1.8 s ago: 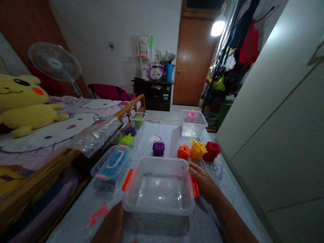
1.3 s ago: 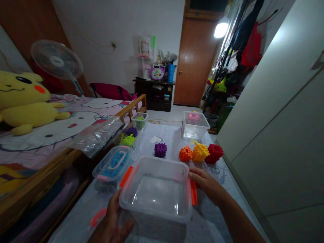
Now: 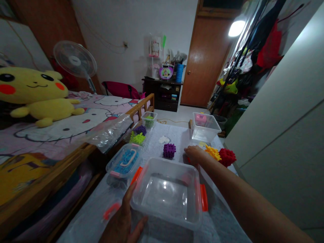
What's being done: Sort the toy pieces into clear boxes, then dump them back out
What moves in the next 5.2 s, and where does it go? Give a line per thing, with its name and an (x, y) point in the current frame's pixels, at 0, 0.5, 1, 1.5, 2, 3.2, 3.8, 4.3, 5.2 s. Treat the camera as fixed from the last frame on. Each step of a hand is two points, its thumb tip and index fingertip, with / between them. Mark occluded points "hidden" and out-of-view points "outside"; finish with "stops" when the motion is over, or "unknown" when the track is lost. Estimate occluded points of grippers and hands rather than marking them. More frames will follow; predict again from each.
stack of orange toy pieces: (193, 156) (191, 154) (162, 175) (154, 195) (154, 194) (157, 189) stops
left hand: (138, 212)/(133, 182) (139, 213)/(132, 183) (141, 216)/(137, 185) (143, 222)/(139, 187) (142, 222)/(137, 187) (141, 224)/(134, 187) (139, 230)/(136, 190) (138, 230)/(136, 190) (139, 227)/(136, 190)
right hand: (191, 162)/(186, 155) (193, 158)/(185, 150) (167, 174)/(158, 167) (157, 197)/(153, 183) (146, 197)/(151, 185) (174, 154)/(172, 149) (168, 161)/(162, 145) (169, 159)/(162, 146) (169, 161)/(165, 149)

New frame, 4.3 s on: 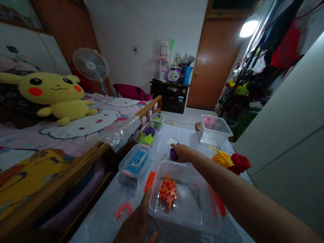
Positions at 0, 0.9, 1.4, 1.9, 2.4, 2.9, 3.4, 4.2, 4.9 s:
right hand: (178, 161)/(171, 148) (178, 163)/(173, 151) (172, 162)/(171, 151) (178, 160)/(175, 148) (179, 158)/(176, 147) (184, 156)/(179, 149) (179, 146)/(179, 142) (184, 153)/(180, 147) (185, 157)/(181, 149)

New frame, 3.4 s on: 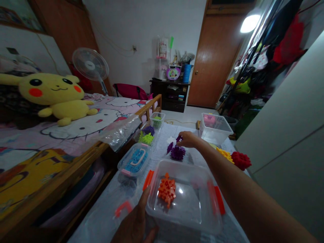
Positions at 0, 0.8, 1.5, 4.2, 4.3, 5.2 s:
clear box with orange latches: (182, 197) (182, 197) (182, 197) hidden hidden (187, 205)
right hand: (178, 144)/(179, 141) (184, 152)/(180, 146) (185, 155)/(180, 147) (183, 163)/(179, 145) (184, 162)/(180, 146) (181, 159)/(177, 147)

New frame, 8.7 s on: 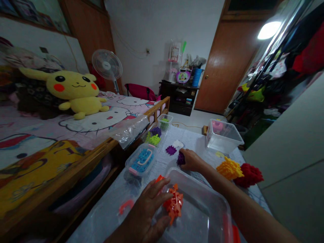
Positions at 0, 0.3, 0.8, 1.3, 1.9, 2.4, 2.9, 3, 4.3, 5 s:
clear lid with orange handle: (128, 209) (128, 209) (128, 209) (128, 209) (128, 209) (128, 209) (128, 209) (128, 209) (128, 209) (126, 224)
stack of purple toy pieces: (182, 159) (187, 156) (197, 208) (187, 217) (186, 222) (193, 221) stops
single purple toy piece: (171, 151) (171, 151) (171, 151) (171, 151) (171, 151) (171, 151) (170, 150) (170, 150) (195, 203) hidden
left hand: (168, 217)/(175, 196) (167, 215)/(175, 195) (168, 215)/(175, 195) (169, 216)/(177, 198) (169, 215)/(176, 197) (168, 216)/(176, 197) (168, 216)/(176, 196) (168, 218)/(176, 196) (167, 230)/(175, 200) (126, 207)/(129, 196)
right hand: (183, 166)/(180, 156) (187, 162)/(185, 152) (203, 225)/(188, 198) (193, 224)/(183, 205) (190, 241)/(184, 207) (203, 189)/(191, 175) unknown

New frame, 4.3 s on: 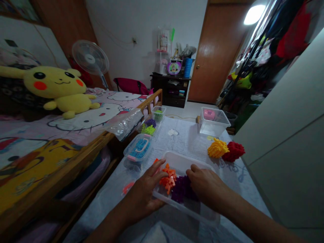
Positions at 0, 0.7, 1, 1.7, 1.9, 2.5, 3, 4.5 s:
clear lid with orange handle: (131, 190) (130, 200) (128, 200) (120, 212) (119, 212) (120, 210) (123, 205) (184, 176)
left hand: (166, 198)/(171, 175) (128, 186)/(130, 178) (121, 181)/(124, 172) (111, 172)/(117, 173) (108, 168)/(114, 169) (109, 168)/(116, 168) (108, 160)/(114, 160) (150, 171)/(163, 163)
right hand: (194, 181)/(190, 182) (208, 170)/(204, 167) (217, 174)/(215, 170) (219, 176)/(216, 171) (216, 173)/(214, 167) (212, 171)/(209, 167) (212, 172)/(209, 166) (218, 184)/(207, 173)

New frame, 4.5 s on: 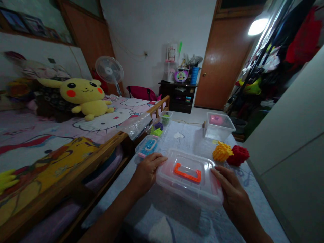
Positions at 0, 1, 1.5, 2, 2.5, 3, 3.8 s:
clear box with orange latches: (189, 183) (188, 184) (188, 182) (188, 185) (186, 154) (180, 135) (180, 135)
clear lid with orange handle: (188, 172) (188, 175) (187, 175) (188, 177) (186, 147) (181, 130) (181, 129)
left hand: (158, 166)/(169, 160) (164, 167)/(163, 156) (164, 169)/(167, 155) (166, 166)/(166, 165) (177, 155)/(176, 154) (181, 136)/(177, 140) (181, 160)/(183, 158)
right hand: (220, 182)/(209, 171) (210, 188)/(220, 174) (208, 188)/(217, 171) (218, 182)/(214, 172) (215, 167)/(213, 165) (204, 173)/(202, 172) (215, 141)/(210, 139)

